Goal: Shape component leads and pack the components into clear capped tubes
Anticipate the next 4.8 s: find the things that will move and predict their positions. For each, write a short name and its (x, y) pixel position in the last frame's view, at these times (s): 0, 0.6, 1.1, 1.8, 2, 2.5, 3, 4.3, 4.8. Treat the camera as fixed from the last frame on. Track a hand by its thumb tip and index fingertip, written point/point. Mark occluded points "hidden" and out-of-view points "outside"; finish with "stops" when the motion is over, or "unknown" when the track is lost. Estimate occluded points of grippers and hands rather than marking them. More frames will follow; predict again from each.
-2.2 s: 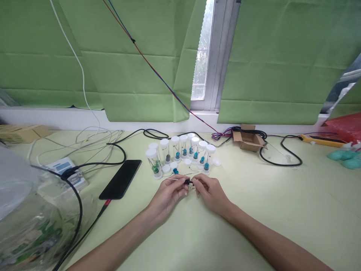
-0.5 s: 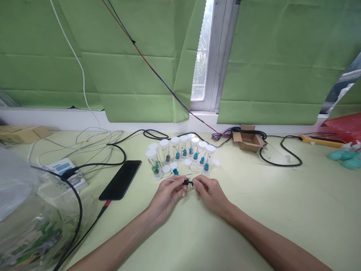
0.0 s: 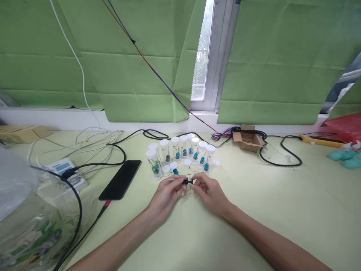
right hand: (193, 185)/(192, 181) (193, 183)/(192, 187) (193, 182)/(192, 188) (193, 184)/(192, 187) (194, 182)/(196, 192) (193, 182)/(193, 185) (192, 186)/(192, 184) (193, 186)/(191, 184) (194, 181)/(199, 195)

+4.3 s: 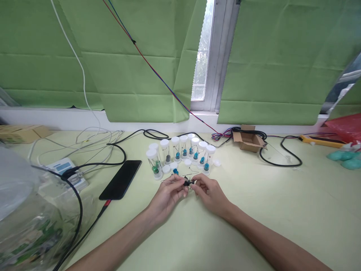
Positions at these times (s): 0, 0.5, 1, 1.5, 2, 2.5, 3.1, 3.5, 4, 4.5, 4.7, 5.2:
right hand: (193, 185)/(191, 184) (195, 181)/(199, 195) (193, 184)/(192, 178) (193, 185)/(191, 184) (196, 180)/(201, 195) (193, 185)/(191, 180) (196, 180)/(200, 192) (195, 180)/(192, 182) (193, 184)/(191, 183) (196, 180)/(200, 195) (196, 179)/(201, 196) (193, 184)/(191, 180)

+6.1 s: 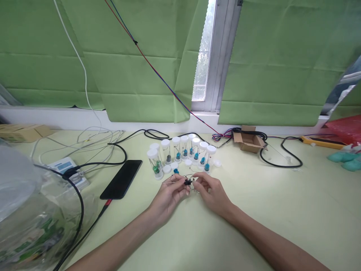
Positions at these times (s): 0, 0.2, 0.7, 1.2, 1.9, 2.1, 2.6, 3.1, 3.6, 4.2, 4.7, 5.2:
right hand: (195, 182)/(192, 179) (194, 185)/(191, 178) (195, 183)/(194, 188) (195, 183)/(192, 179) (195, 181)/(197, 193) (196, 180)/(200, 196) (194, 185)/(190, 180) (194, 183)/(193, 188) (196, 181)/(200, 195) (194, 185)/(191, 181) (196, 181)/(202, 195) (194, 185)/(190, 179)

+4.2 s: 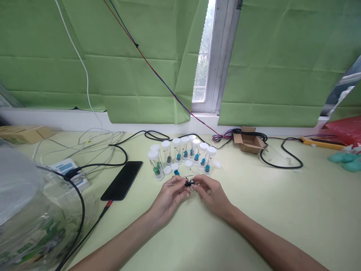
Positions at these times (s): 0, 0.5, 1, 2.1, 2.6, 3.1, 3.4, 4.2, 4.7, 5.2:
right hand: (194, 186)/(191, 182) (196, 182)/(202, 197) (194, 186)/(191, 180) (194, 186)/(192, 178) (194, 185)/(190, 182) (196, 182)/(203, 197) (194, 186)/(191, 180) (196, 183)/(201, 196) (194, 187)/(191, 180) (194, 185)/(192, 186)

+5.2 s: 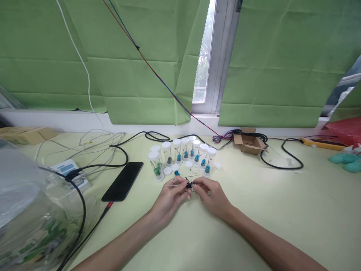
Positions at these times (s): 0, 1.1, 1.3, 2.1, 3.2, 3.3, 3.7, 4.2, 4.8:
right hand: (195, 186)/(192, 186) (194, 187)/(191, 185) (194, 186)/(192, 187) (194, 188)/(191, 182) (193, 188)/(191, 181) (194, 188)/(191, 183) (195, 185)/(193, 189) (195, 185)/(196, 193) (198, 181)/(196, 184)

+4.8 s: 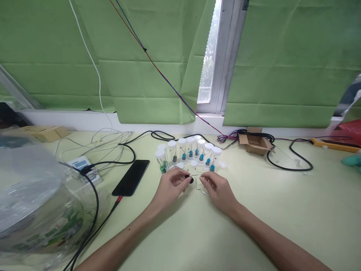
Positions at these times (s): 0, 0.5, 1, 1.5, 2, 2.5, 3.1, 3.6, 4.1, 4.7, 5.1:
black component with wire leads: (190, 179) (187, 184) (188, 184) (188, 184) (190, 185) (192, 186) (192, 187) (192, 187) (192, 187) (192, 187) hidden
clear plastic tube with white cap: (225, 161) (225, 161) (225, 161) (225, 161) (225, 161) (225, 161) (225, 161) (224, 160) (234, 157) (197, 182) (192, 193)
left hand: (192, 179)/(191, 177) (192, 185)/(194, 185) (193, 186)/(194, 182) (190, 186)/(191, 184) (191, 186)/(195, 187) (190, 189)/(194, 179) (184, 183)/(187, 184) (185, 184)/(186, 187) (185, 181)/(186, 186) (181, 177)/(188, 169) (191, 185)/(193, 178)
right hand: (202, 179)/(200, 182) (201, 182)/(199, 183) (202, 181)/(199, 182) (202, 180)/(196, 173) (200, 182)/(195, 173) (207, 176)/(203, 172) (229, 154)/(234, 147) (222, 158)/(228, 146) (229, 154)/(236, 146) (194, 196)/(197, 176) (187, 204)/(188, 184)

